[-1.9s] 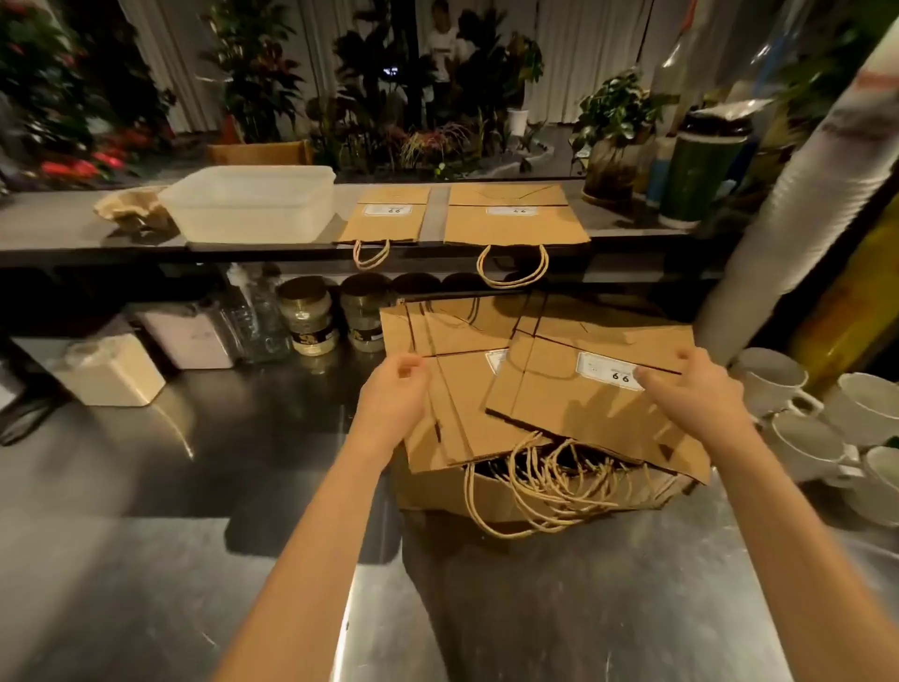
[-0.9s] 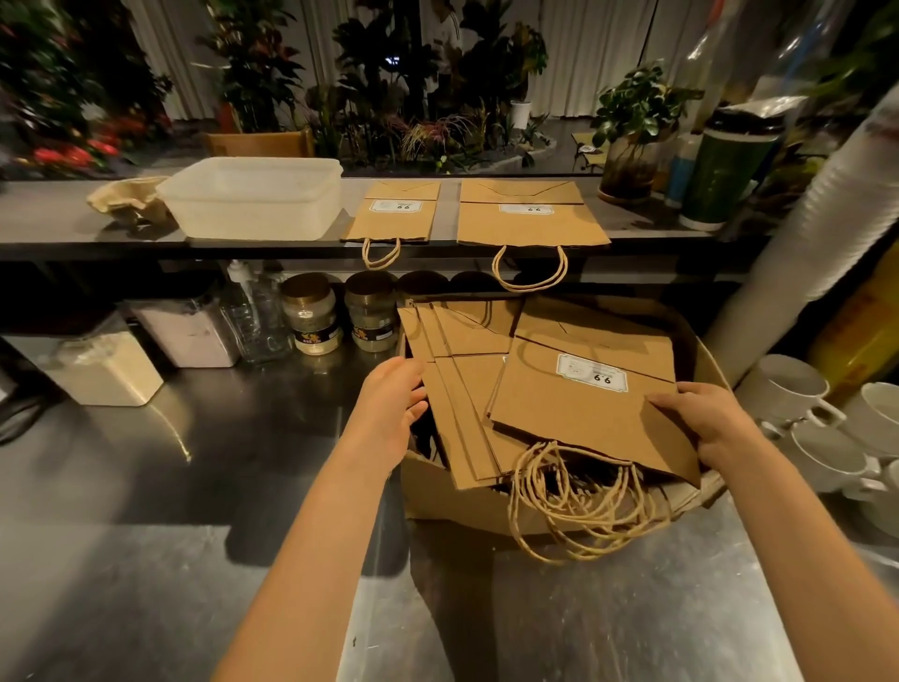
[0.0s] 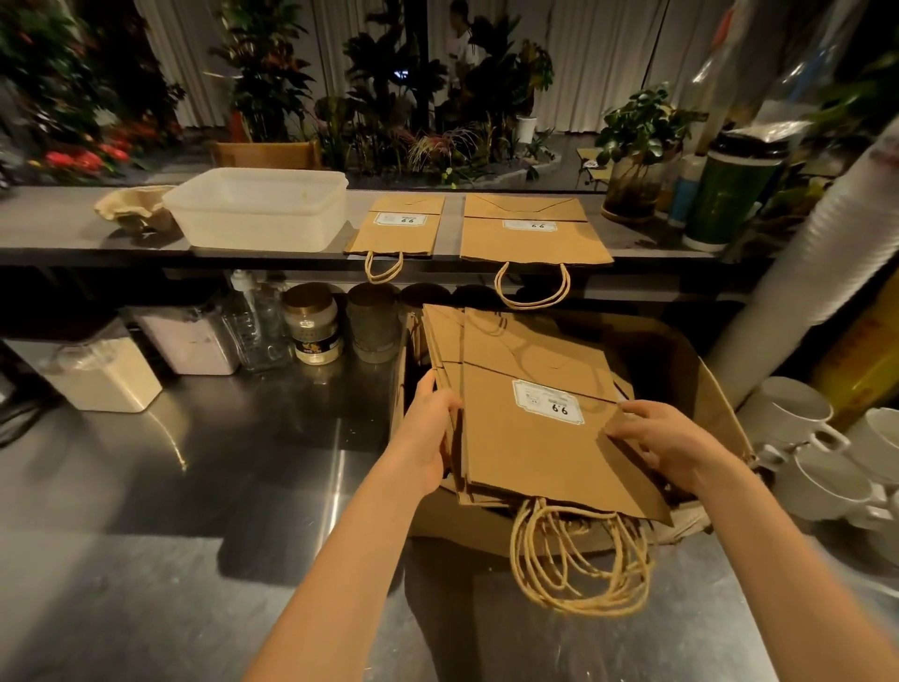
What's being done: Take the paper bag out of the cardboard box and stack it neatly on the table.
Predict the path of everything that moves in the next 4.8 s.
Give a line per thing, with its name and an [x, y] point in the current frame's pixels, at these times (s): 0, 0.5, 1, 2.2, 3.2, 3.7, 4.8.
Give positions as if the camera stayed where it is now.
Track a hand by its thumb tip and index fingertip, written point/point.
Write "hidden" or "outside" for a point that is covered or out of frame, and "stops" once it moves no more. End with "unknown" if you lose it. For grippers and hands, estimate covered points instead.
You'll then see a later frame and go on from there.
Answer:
stack of wide brown paper bags: [541, 418] [533, 434] [527, 447] [524, 436] [535, 239] [531, 205] [528, 216]
left hand: [474, 392]/[460, 367] [467, 423]/[449, 379] [446, 397]/[424, 368] [437, 382]/[427, 359] [468, 259]/[461, 242] [473, 222]/[471, 214] [469, 222]/[478, 222]
right hand: [601, 435]/[603, 417] [584, 395]/[580, 393] [592, 394]/[583, 382] [590, 396]/[581, 384] [605, 287]/[600, 281] [587, 233]/[584, 235] [600, 246]/[622, 236]

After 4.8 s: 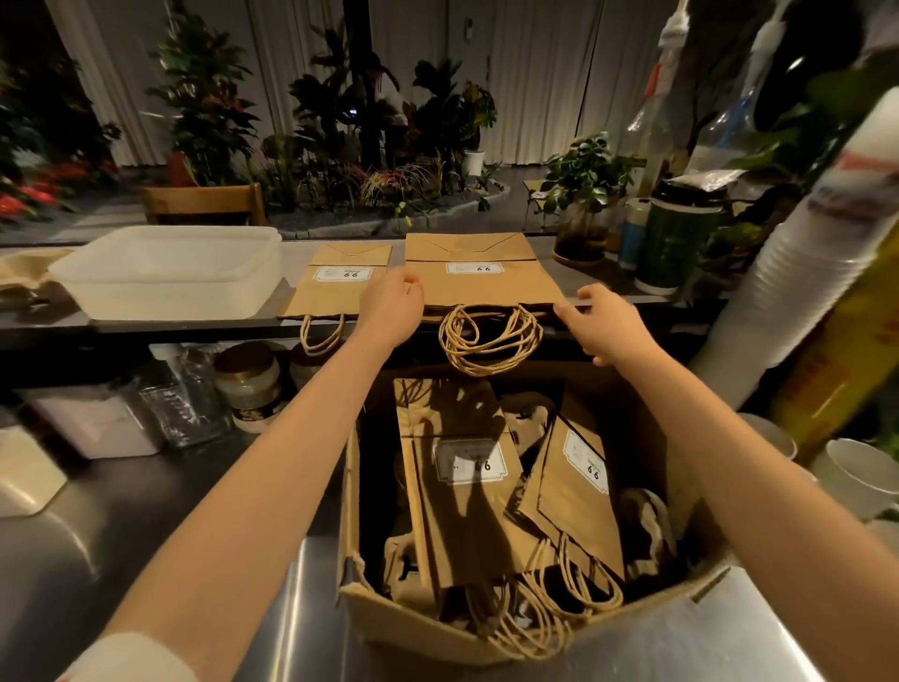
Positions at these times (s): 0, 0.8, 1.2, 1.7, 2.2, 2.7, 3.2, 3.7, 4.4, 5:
stack of narrow brown paper bags: [464, 478] [463, 475] [474, 474] [449, 471] [444, 487] [483, 546] [457, 525] [437, 531] [333, 390] [342, 271]
thin bunch of narrow brown paper bags: [576, 478] [576, 478] [584, 468] [521, 479] [453, 484] hidden hidden hidden hidden hidden
left hand: [414, 283]/[425, 281] [447, 492]/[422, 454] [457, 509]/[465, 471] [457, 479]/[476, 478] [440, 490]/[427, 456] [443, 524]/[436, 494] [404, 494]/[395, 480] [397, 527]/[367, 469] [295, 428]/[288, 390] [304, 298]/[308, 272]
right hand: [555, 301]/[577, 288] [518, 497]/[555, 511] [548, 501]/[546, 509] [494, 523]/[487, 471] [434, 537]/[450, 472] [509, 485]/[501, 490] [477, 501]/[485, 467] [449, 544]/[460, 500] [342, 460]/[355, 435] [354, 294]/[359, 303]

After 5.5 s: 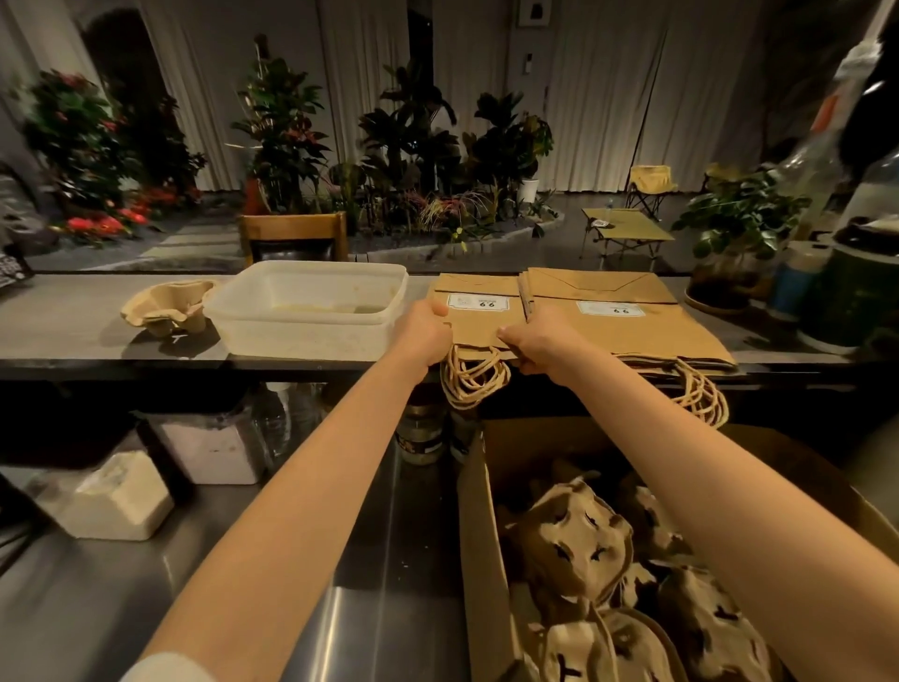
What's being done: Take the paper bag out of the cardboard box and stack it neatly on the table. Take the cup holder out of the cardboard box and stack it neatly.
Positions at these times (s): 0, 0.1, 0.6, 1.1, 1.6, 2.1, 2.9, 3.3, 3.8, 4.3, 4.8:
brown pulp cup holder: [573, 655] [573, 655] [573, 655] [573, 655] [568, 634] [541, 635] [569, 601] [518, 630] [506, 675] [511, 667] [535, 662]
brown pulp cup holder: [643, 650] [643, 650] [643, 650] [643, 650] [643, 650] [643, 650] [643, 650] [643, 650] [643, 650] [596, 660] [627, 662]
left hand: [444, 327]/[446, 309] [439, 326]/[439, 306] [436, 342]/[437, 332] [481, 351]/[493, 331] [510, 602]/[527, 568] outside [508, 638]/[504, 600] [590, 677]/[473, 542] [498, 674]/[473, 606] [497, 668]/[483, 603] [519, 660]/[505, 603]
right hand: [498, 329]/[508, 334] [494, 331]/[502, 336] [489, 336]/[482, 348] [545, 416]/[533, 392] [576, 645]/[584, 594] [556, 669]/[574, 677] [611, 609]/[604, 589] outside [629, 632]/[635, 602] outside/[607, 662] [620, 647]/[613, 611]

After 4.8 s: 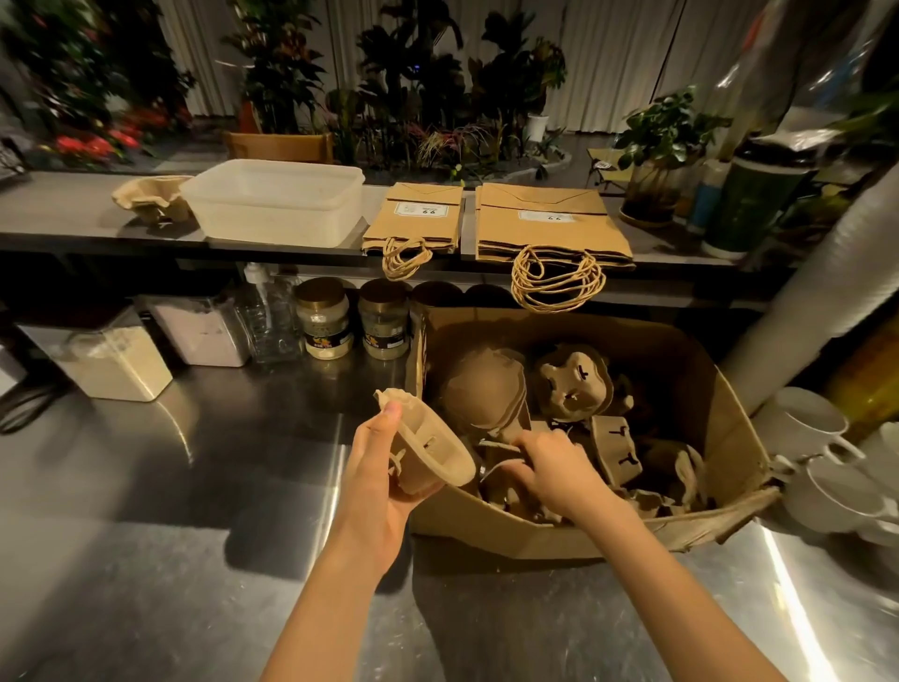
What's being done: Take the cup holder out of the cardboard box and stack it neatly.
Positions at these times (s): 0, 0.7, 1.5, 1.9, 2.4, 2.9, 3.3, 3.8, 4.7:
brown pulp cup holder: [424, 444] [464, 462] [432, 465] [382, 447] [369, 450] [382, 457] [406, 461] [426, 471] [427, 473]
brown pulp cup holder: [508, 471] [509, 382] [465, 440] [401, 422] [385, 428] [400, 434] [424, 437] [445, 449] hidden
brown pulp cup holder: hidden hidden hidden [455, 423] [446, 425] [466, 448] [494, 443] [504, 405] [456, 434]
left hand: [393, 412]/[405, 405] [441, 408]/[458, 410] [454, 420]/[447, 400] [352, 395]/[384, 382] [338, 406]/[364, 392] [357, 409]/[382, 399] [381, 412]/[406, 405] [405, 419]/[426, 413] [410, 427]/[445, 416]
right hand: [502, 459]/[505, 441] [536, 364]/[545, 327] [457, 443]/[430, 427] [513, 411]/[507, 399] [444, 443]/[454, 446] [467, 433]/[463, 439] [504, 431]/[506, 425] [521, 425]/[525, 412] [479, 487]/[450, 462]

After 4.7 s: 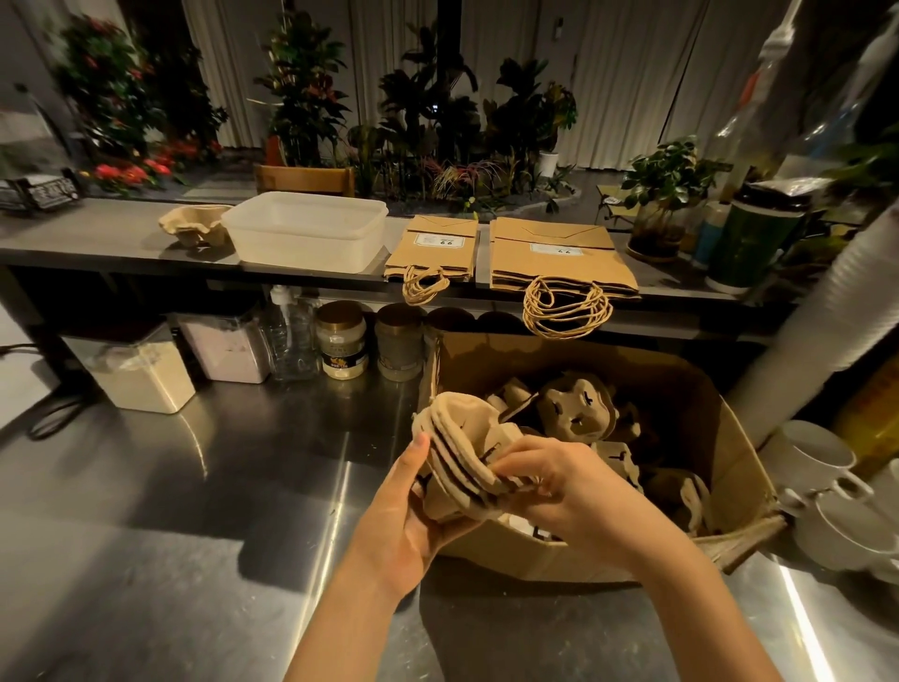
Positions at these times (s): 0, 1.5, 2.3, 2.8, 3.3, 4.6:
brown pulp cup holder: [444, 481] [401, 454] [408, 468] [423, 487] [431, 493] [506, 427]
brown pulp cup holder: [471, 447] [411, 416] [418, 433] [442, 463] hidden hidden
brown pulp cup holder: hidden [474, 486] [498, 443] [533, 406] [476, 439] [518, 385]
left hand: [427, 440]/[459, 432] [392, 410]/[374, 394] [398, 427]/[382, 410] [427, 454]/[405, 432] [431, 449]/[427, 434] [488, 376]/[494, 376]
right hand: [491, 499]/[464, 474] [490, 514]/[473, 488] [507, 455]/[501, 448] [552, 425]/[544, 409] [479, 486]/[465, 461] [597, 489]/[590, 464]

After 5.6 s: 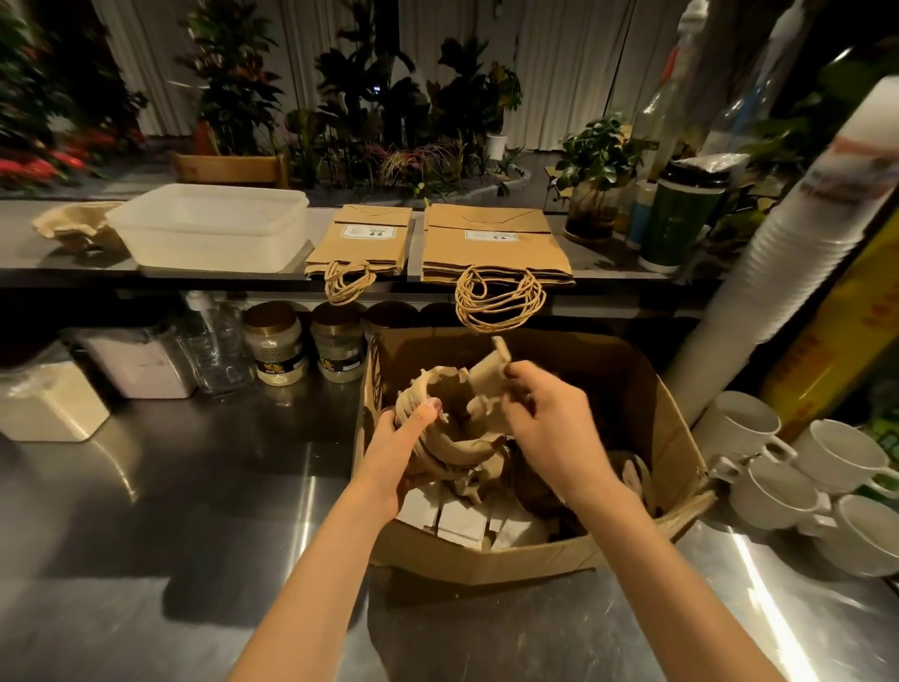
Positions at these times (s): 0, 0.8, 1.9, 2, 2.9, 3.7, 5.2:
brown pulp cup holder: [490, 385] [459, 400] [458, 398] [456, 396] [454, 398] [458, 388] [444, 408]
brown pulp cup holder: [632, 481] [632, 481] [610, 480] [605, 474] [579, 381] [583, 359] [494, 400]
left hand: [437, 402]/[422, 400] [441, 413]/[424, 397] [424, 400]/[423, 393] [424, 397]/[422, 391] [419, 402]/[423, 392] stops
right hand: [504, 392]/[495, 358] [442, 376]/[430, 413] [614, 473]/[621, 459] [616, 461]/[616, 445] [596, 373]/[585, 361] [609, 342]/[597, 333] [510, 379]/[515, 377]

